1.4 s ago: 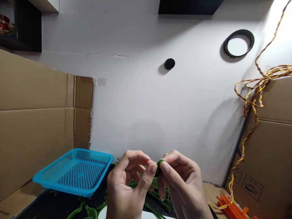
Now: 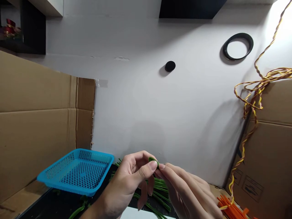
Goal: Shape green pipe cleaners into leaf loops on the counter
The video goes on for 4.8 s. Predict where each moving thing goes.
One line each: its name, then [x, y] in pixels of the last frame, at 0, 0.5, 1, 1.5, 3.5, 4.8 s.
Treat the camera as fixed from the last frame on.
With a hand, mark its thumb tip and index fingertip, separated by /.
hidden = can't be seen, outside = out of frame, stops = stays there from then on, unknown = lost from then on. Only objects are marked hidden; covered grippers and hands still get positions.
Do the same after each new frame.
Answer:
folded green pipe cleaner: [154, 162] [150, 161] [150, 161] [151, 162] [121, 144] [147, 161]
red-handled wire cutters: hidden hidden hidden hidden [159, 211] [178, 170]
left hand: [159, 158]/[156, 171] [155, 155]/[149, 170] [155, 160]/[153, 169] [154, 162]/[155, 167] [127, 147]/[128, 149] [155, 157]/[160, 153]
right hand: [166, 173]/[164, 166] [159, 171]/[154, 166] [159, 168]/[155, 167] [156, 167]/[156, 165] [157, 212]/[148, 204] [171, 165]/[164, 143]

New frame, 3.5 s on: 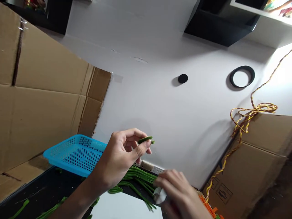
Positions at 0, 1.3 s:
folded green pipe cleaner: [146, 140] [163, 157]
red-handled wire cutters: [160, 196] [188, 167]
left hand: [153, 144]/[150, 145] [172, 155]/[171, 153]
right hand: [159, 196]/[151, 190] [184, 163]/[177, 146]

